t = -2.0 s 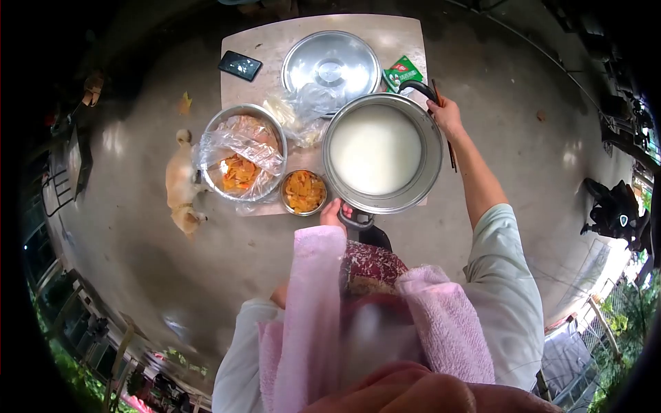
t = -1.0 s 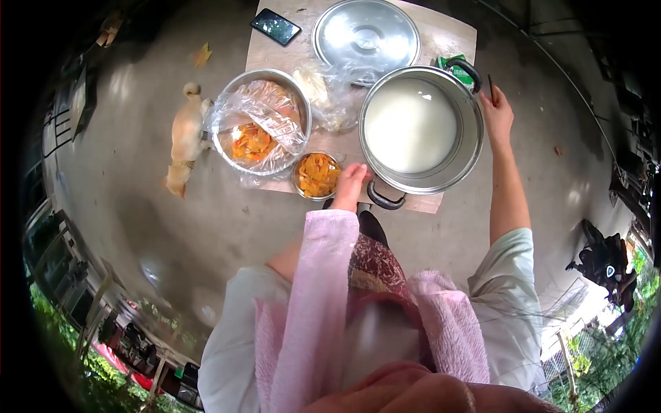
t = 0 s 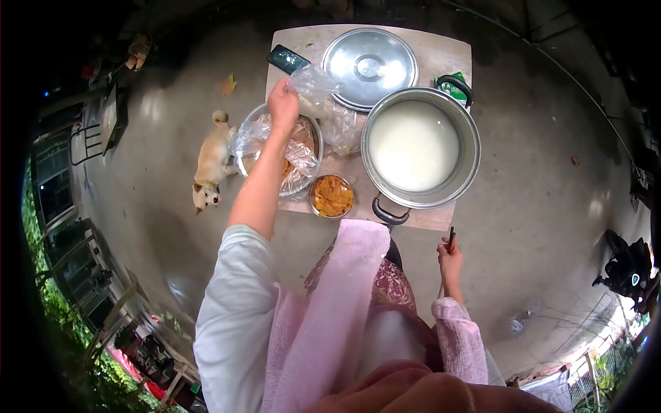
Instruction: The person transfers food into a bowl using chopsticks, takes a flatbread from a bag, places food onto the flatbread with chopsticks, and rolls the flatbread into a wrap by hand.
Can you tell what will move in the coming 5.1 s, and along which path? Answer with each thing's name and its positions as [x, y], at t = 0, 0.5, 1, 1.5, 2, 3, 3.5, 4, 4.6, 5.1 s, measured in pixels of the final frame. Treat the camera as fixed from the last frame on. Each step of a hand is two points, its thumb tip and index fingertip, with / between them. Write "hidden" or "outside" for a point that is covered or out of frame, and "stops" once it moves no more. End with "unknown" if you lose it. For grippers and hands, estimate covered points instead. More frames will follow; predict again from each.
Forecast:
pair of brown chopsticks: [449, 248] [454, 212] [373, 131] [387, 85] [359, 51] [358, 67] [372, 49] [371, 23] [179, 359] [188, 406]
clear plastic bag of flatbreads: [310, 87] [338, 65] [342, 96] [337, 93] [348, 81] [326, 87] [354, 82] [352, 75] [206, 242] [227, 359]
left hand: [293, 88]/[295, 80] [322, 54]/[328, 43] [324, 86]/[325, 75] [295, 91]/[293, 81] [338, 104]/[323, 80] [330, 106]/[339, 96] [341, 87]/[343, 83] [340, 75]/[343, 68] [170, 277]/[170, 247] [219, 369]/[218, 365]
right hand: [440, 246]/[443, 240] [441, 209]/[444, 201] [337, 105]/[359, 96] [361, 75]/[363, 76] [356, 67]/[362, 54] [331, 74]/[339, 72] [354, 66]/[360, 65] [342, 30]/[350, 24] [164, 329]/[168, 321] [175, 396]/[176, 397]

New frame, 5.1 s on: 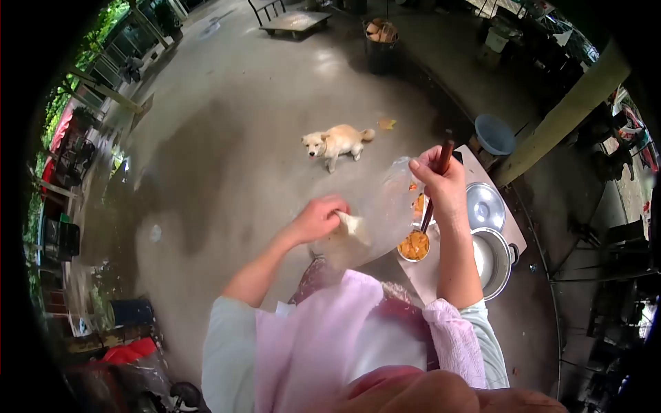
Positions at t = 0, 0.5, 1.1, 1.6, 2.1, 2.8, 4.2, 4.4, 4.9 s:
pair of brown chopsticks: [437, 184] [267, 93] [243, 72] [273, 48] [290, 33] [295, 34] [324, 31] [321, 26] [331, 15]
clear plastic bag of flatbreads: [370, 219] [237, 132] [226, 89] [261, 63] [270, 49] [279, 41] [305, 33] [303, 39] [312, 14]
thin white flatbread: [351, 225] [239, 140] [229, 88] [262, 62] [277, 46] [245, 7] [279, 33] [280, 38] [293, 20]
left hand: [335, 216]/[344, 213] [233, 133]/[236, 131] [235, 80]/[237, 76] [265, 56]/[269, 51] [273, 41]/[279, 41] outside [282, 28]/[288, 27] [282, 32]/[289, 31] [298, 16]/[304, 15]
right hand: [411, 165]/[422, 169] [259, 98]/[255, 92] [230, 80]/[240, 74] [267, 50]/[271, 52] [282, 38]/[284, 38] [295, 26]/[297, 28] [318, 28]/[321, 29] [315, 29]/[318, 30] [327, 12]/[329, 13]

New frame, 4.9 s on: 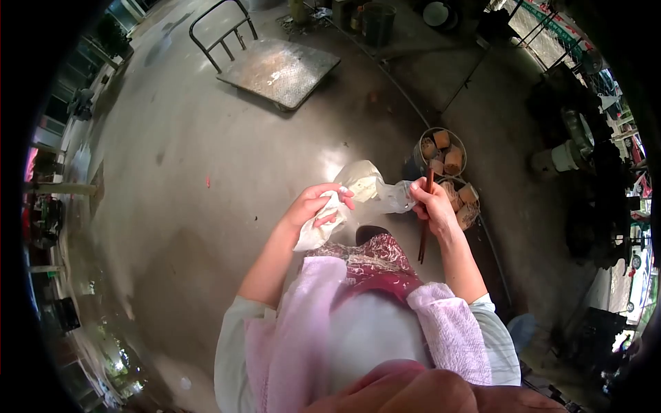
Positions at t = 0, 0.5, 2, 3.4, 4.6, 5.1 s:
pair of brown chopsticks: [426, 213] [413, 54] outside hidden hidden [450, 127]
clear plastic bag of flatbreads: [372, 188] [370, 66] outside outside hidden hidden
thin white flatbread: [321, 222] [324, 77] outside outside [454, 77] [454, 117]
left hand: [333, 199]/[350, 194] [323, 60]/[335, 57] outside outside [462, 84]/[460, 83] [505, 125]/[508, 149]
right hand: [411, 185]/[415, 192] [398, 52]/[402, 57] outside [361, 36]/[364, 38] [425, 107]/[442, 118] [458, 119]/[449, 128]

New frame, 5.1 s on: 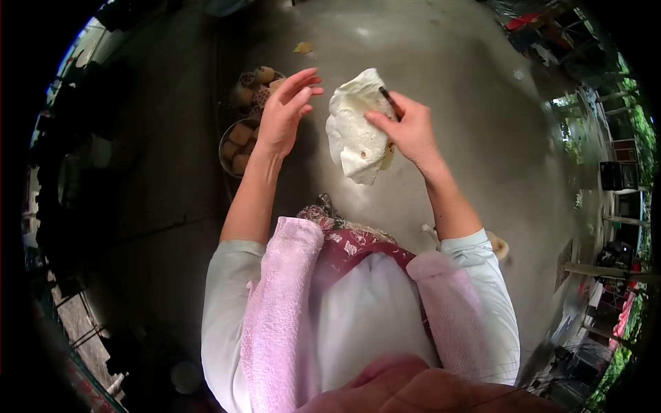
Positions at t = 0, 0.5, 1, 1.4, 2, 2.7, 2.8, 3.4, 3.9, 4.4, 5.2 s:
pair of brown chopsticks: [390, 103] [453, 163] [441, 123] [431, 80] [416, 29] [386, 13] [382, 11] outside outside outside outside
thin white flatbread: [360, 126] [418, 134] [403, 93] [399, 59] [398, 19] [352, 0] outside outside outside outside outside
left hand: [310, 89]/[315, 73] [376, 169]/[390, 149] [339, 104]/[345, 94] [353, 61]/[359, 60] [352, 50]/[348, 54] outside outside outside outside [346, 2]/outside outside
right hand: [368, 114]/[379, 111] [465, 120]/[463, 124] [444, 95]/[445, 96] [434, 56]/[438, 58] [404, 20]/[405, 16] [369, 11]/[369, 10] outside/[366, 6] outside outside [351, 1]/outside outside

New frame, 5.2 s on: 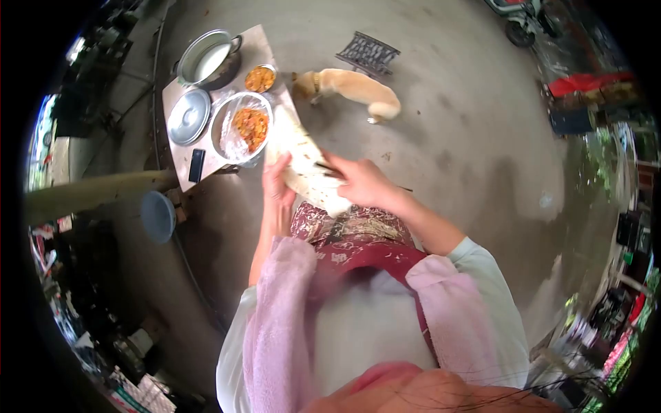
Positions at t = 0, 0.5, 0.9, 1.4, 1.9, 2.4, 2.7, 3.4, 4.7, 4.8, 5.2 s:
pair of brown chopsticks: [333, 170] [322, 65] [318, 47] [260, 23] outside [281, 5] [270, 13] [252, 26] [262, 58] [263, 58] [271, 54]
thin white flatbread: [306, 163] [291, 74] [269, 61] [227, 39] outside [253, 21] [264, 60] [280, 76] [291, 81] stops
left hand: [289, 155]/[284, 137] [275, 76]/[275, 63] [258, 63]/[259, 60] [182, 47]/[200, 41] outside [248, 35]/[243, 28] [258, 74]/[249, 67] [286, 83]/[267, 89] [294, 90]/[287, 87] [291, 91]/[285, 87] [290, 100]/[283, 97]
right hand: [341, 186]/[318, 148] [331, 77]/[302, 48] [306, 60]/[273, 54] [264, 28]/[244, 29] outside [289, 8]/[264, 13] [289, 35]/[261, 39] [247, 27]/[255, 26] [263, 51]/[262, 52] [264, 51]/[263, 52] [275, 49]/[271, 51]

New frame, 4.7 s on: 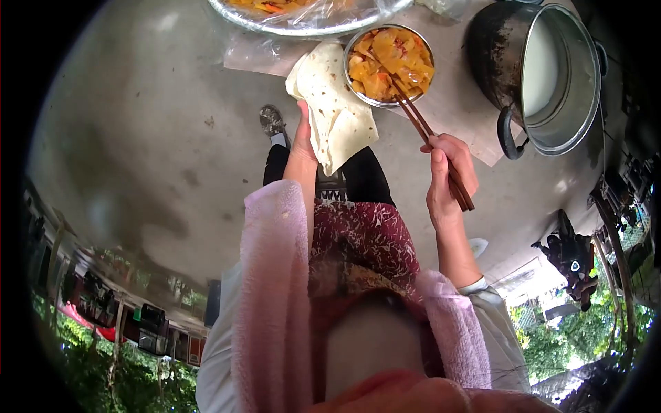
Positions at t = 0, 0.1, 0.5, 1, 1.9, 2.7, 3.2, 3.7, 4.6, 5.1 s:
pair of brown chopsticks: [421, 126] [419, 127] [392, 159] [412, 107] [417, 107] [426, 151] [379, 171] [405, 125] [404, 118] [412, 152]
portion of orange potato slices: hidden hidden [337, 81] [335, 83] [332, 87] [326, 87] [320, 87] [329, 86] stops
left hand: [297, 101]/[339, 88] [297, 96]/[340, 85] [280, 80]/[326, 67] unknown
right hand: [432, 148]/[433, 142] [428, 148]/[430, 142] [390, 179]/[397, 168] [407, 115]/[411, 106] [417, 120]/[420, 109] [425, 163]/[428, 154] [388, 195]/[391, 175] [402, 130]/[404, 124] [404, 123]/[408, 117] [416, 167]/[417, 157]

